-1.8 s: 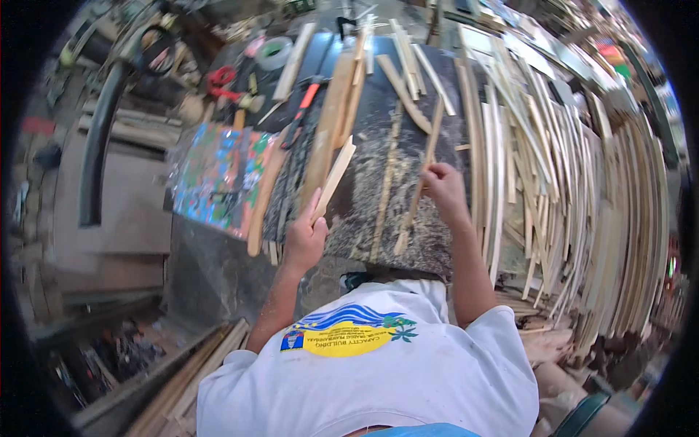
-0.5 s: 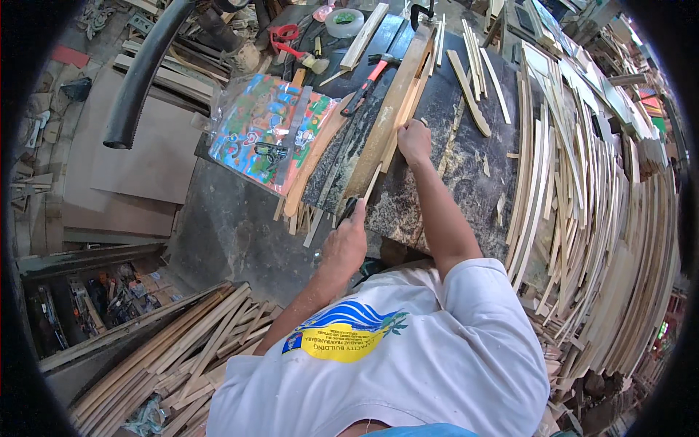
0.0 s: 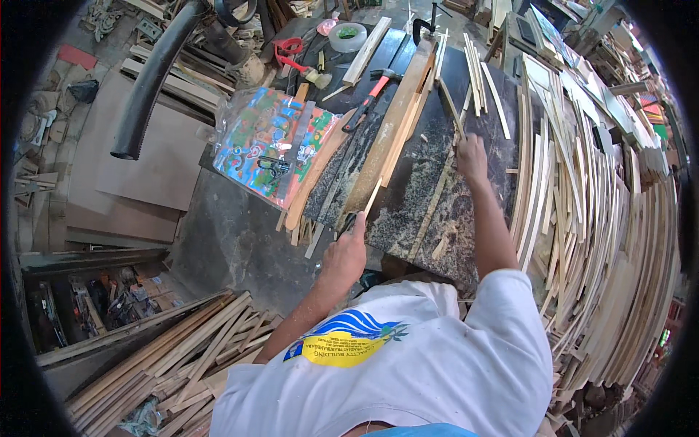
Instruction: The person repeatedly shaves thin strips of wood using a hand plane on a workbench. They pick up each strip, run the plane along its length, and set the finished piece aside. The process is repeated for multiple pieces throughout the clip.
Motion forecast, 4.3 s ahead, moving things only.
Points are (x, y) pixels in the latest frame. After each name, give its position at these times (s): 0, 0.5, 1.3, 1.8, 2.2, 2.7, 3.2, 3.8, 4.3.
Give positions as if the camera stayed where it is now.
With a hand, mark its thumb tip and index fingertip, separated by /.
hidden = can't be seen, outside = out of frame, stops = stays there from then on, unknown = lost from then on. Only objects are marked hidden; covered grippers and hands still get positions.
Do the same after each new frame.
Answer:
notched wooden push stick: (371, 199) (371, 197) (396, 135) (410, 100) (437, 62) (454, 147) (395, 187) (353, 219) (365, 208)
wooden push stick with curved handle: (452, 111) (419, 171) (437, 117) (445, 93) (467, 130) stops
thin wood strip: (402, 135) (401, 135) (416, 94) (428, 65) hidden hidden hidden hidden hidden
thin wood strip: hidden hidden hidden hidden hidden hidden (500, 191) (391, 161) (396, 148)
left hand: (357, 243)/(357, 216) (356, 238)/(357, 213) (386, 166)/(383, 147) (400, 121)/(398, 111) (423, 86)/(423, 65) (427, 170)/(435, 145) (370, 223)/(375, 197) (335, 259)/(334, 231) (348, 252)/(349, 223)
right hand: (457, 145)/(462, 139) (430, 216)/(432, 193) (451, 146)/(448, 129) (454, 115)/(455, 102) (487, 158)/(487, 157) (540, 215)/(539, 214) (482, 213)/(484, 205) (384, 180)/(391, 181) (392, 161)/(399, 162)

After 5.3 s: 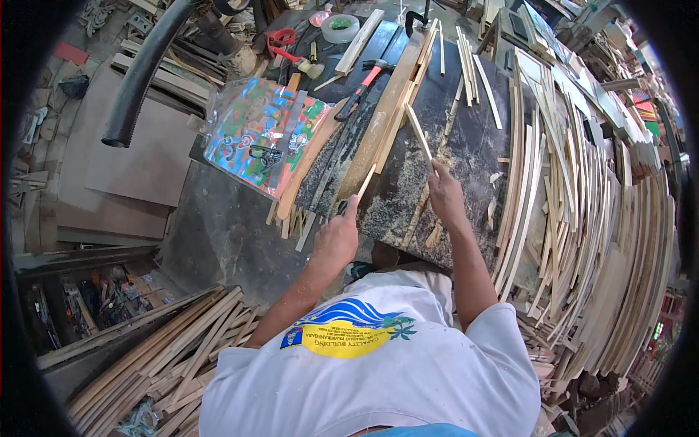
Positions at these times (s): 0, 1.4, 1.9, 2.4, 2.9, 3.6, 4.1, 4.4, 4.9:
notched wooden push stick: (366, 184) (382, 143) (396, 110) (407, 82) (439, 61) (409, 171) (371, 184) (318, 202) (313, 213)
wooden push stick with curved handle: (421, 138) (430, 110) (437, 83) (438, 67) (478, 126) (480, 136) stops
thin wood strip: (394, 123) (409, 87) (419, 67) (425, 51) hidden hidden hidden hidden hidden
thin wood strip: hidden hidden hidden hidden hidden (554, 225) (453, 189) (380, 172) (379, 162)
left hand: (348, 226)/(351, 199) (369, 180)/(369, 155) (384, 134)/(383, 120) (394, 98)/(393, 91) (423, 81)/(426, 70) (383, 194)/(389, 189) (351, 219)/(358, 207) (307, 242)/(312, 231) (301, 259)/(305, 246)
right hand: (433, 174)/(434, 162) (445, 136)/(444, 131) (449, 102)/(448, 97) (448, 87)/(448, 83) (485, 164)/(489, 156) (553, 230)/(549, 231) (463, 175)/(464, 167) (387, 161)/(391, 155) (376, 171)/(379, 172)

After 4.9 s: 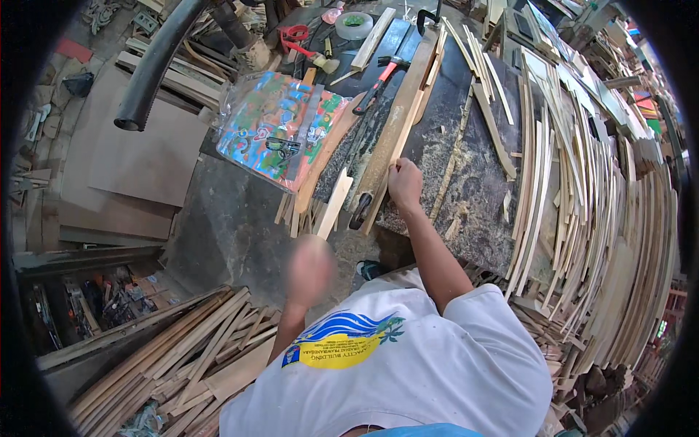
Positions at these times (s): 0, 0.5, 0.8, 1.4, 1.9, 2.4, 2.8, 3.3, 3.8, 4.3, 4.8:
notched wooden push stick: (333, 205) (356, 236) (362, 228) (364, 217) (364, 217) (373, 203) (383, 180) (391, 160) (396, 146) (404, 124) (406, 124)
wooden push stick with curved handle: (494, 130) (494, 130) (494, 130) (488, 125) (427, 171) (428, 162) (433, 141) (435, 138) (435, 134) (441, 118) (448, 88)
thin wood strip: (395, 156) (399, 146) (400, 142) (404, 131) (404, 133) (409, 126) (416, 103) (423, 92) (430, 81) (432, 67) (432, 65)
left hand: (321, 252)/(324, 240) (337, 275)/(336, 246) (345, 272)/(344, 245) (349, 258)/(347, 229) (347, 258)/(346, 229) (358, 247)/(357, 217) (369, 219)/(367, 192) (377, 196)/(374, 170) (383, 179)/(379, 154) (392, 150)/(390, 131) (393, 151)/(390, 132)
right hand: (393, 165)/(396, 167) (399, 149)/(404, 149) (400, 143)/(404, 143) (476, 136)/(488, 129) (442, 208)/(442, 198) (443, 196)/(441, 187) (447, 170)/(445, 163) (449, 166)/(446, 162) (450, 160)/(447, 157) (455, 141)/(452, 138) (460, 105)/(455, 104)

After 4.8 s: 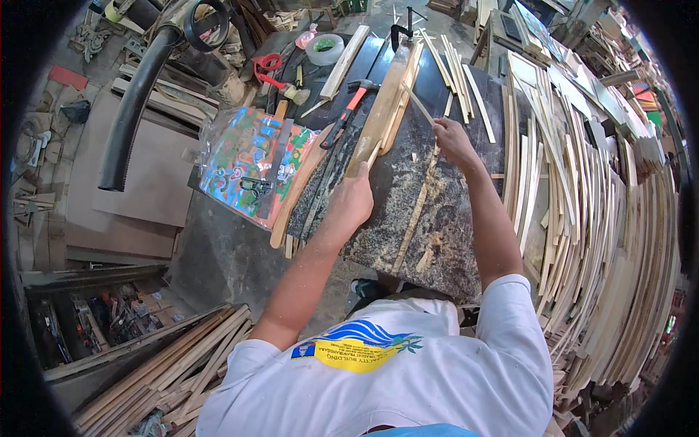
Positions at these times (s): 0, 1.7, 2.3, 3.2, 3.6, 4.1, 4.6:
notched wooden push stick: (374, 155) (437, 105) (437, 181) (406, 221) (403, 219) (393, 215) (350, 235)
wooden push stick with curved handle: (423, 109) (480, 173) (479, 197) stops
long thin wood strip: hidden hidden hidden hidden (550, 193) (529, 226) (488, 219)
left hand: (361, 186)/(358, 165) (401, 141)/(411, 132) (398, 213)/(409, 203) (379, 249)/(384, 243) (378, 249)/(383, 245) (370, 249)/(375, 242) (336, 273)/(343, 267)
right hand: (435, 127)/(432, 125) (474, 211)/(483, 203) (439, 224)/(444, 214) (524, 232)/(526, 230) (537, 219)/(538, 217) (539, 217)/(535, 202) (504, 191)/(494, 177)

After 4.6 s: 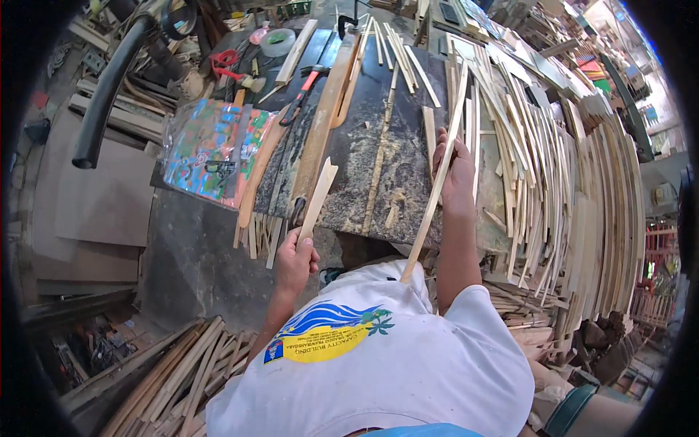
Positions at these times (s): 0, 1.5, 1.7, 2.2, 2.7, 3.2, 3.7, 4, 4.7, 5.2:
notched wooden push stick: (317, 200) (322, 196) (322, 197) (290, 211) (261, 249) (256, 241) (298, 249) (298, 208) (300, 204) (290, 224)
long thin wood strip: (443, 166) (415, 179) (412, 181) (347, 187) (319, 191) (322, 185) (324, 176) (327, 172) (327, 158) (332, 148)
left hand: (308, 239)/(314, 233) (309, 233)/(315, 227) (310, 232)/(315, 227) (291, 249)/(293, 245) (269, 284)/(269, 279) (261, 278)/(262, 272) (304, 276)/(286, 260) (310, 255)/(284, 235) (313, 246)/(286, 227) (282, 262)/(275, 243)
right hand: (454, 139)/(442, 129) (432, 140)/(416, 138) (428, 143)/(414, 138) (348, 174)/(356, 160) (322, 182)/(331, 165) (327, 170)/(330, 168) (329, 156)/(334, 154) (331, 150)/(335, 149) (327, 164)/(331, 165) (329, 157)/(335, 158)

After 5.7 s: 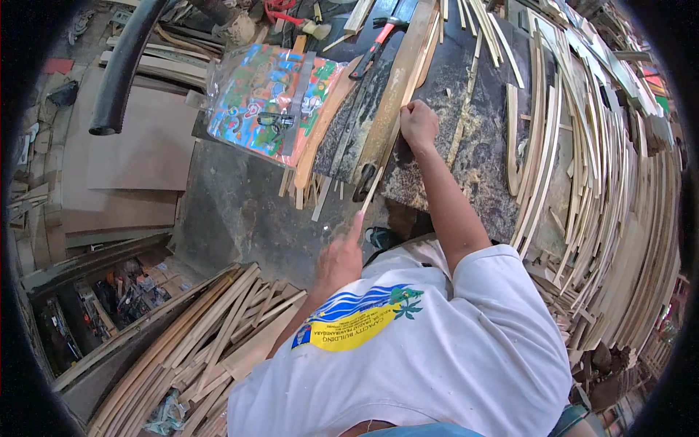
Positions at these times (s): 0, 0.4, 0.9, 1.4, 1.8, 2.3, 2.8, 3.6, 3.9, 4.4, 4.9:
notched wooden push stick: (370, 193) (367, 197) (375, 181) (376, 176) (379, 170) (392, 130) (397, 123) (409, 83) (415, 67) (423, 36) (460, 42)
wooden push stick with curved handle: (512, 139) (512, 139) (512, 139) (448, 118) (435, 118) (442, 83) (454, 50) (455, 29) (456, 27) (452, 17) (506, 68)
long thin wood strip: (408, 93) (406, 96) (411, 80) (413, 77) (414, 74) (425, 45) (429, 43) (436, 20) (439, 12) outside hidden
left hand: (354, 249)/(355, 213) (355, 249)/(353, 215) (361, 232)/(360, 199) (362, 229)/(361, 196) (365, 220)/(365, 188) (377, 175)/(377, 145) (381, 173)/(380, 141) (394, 118)/(393, 94) (402, 98)/(400, 74) (411, 57)/(409, 38) (438, 74)/(440, 47)
right hand: (403, 108)/(408, 110) (404, 106)/(408, 107) (453, 111)/(459, 105) (466, 156)/(462, 151) (449, 147)/(446, 133) (455, 111)/(450, 101) (466, 72)/(461, 68) (466, 46)/(458, 45) (466, 41)/(458, 41) (459, 33)/(455, 35) (507, 106)/(507, 101)

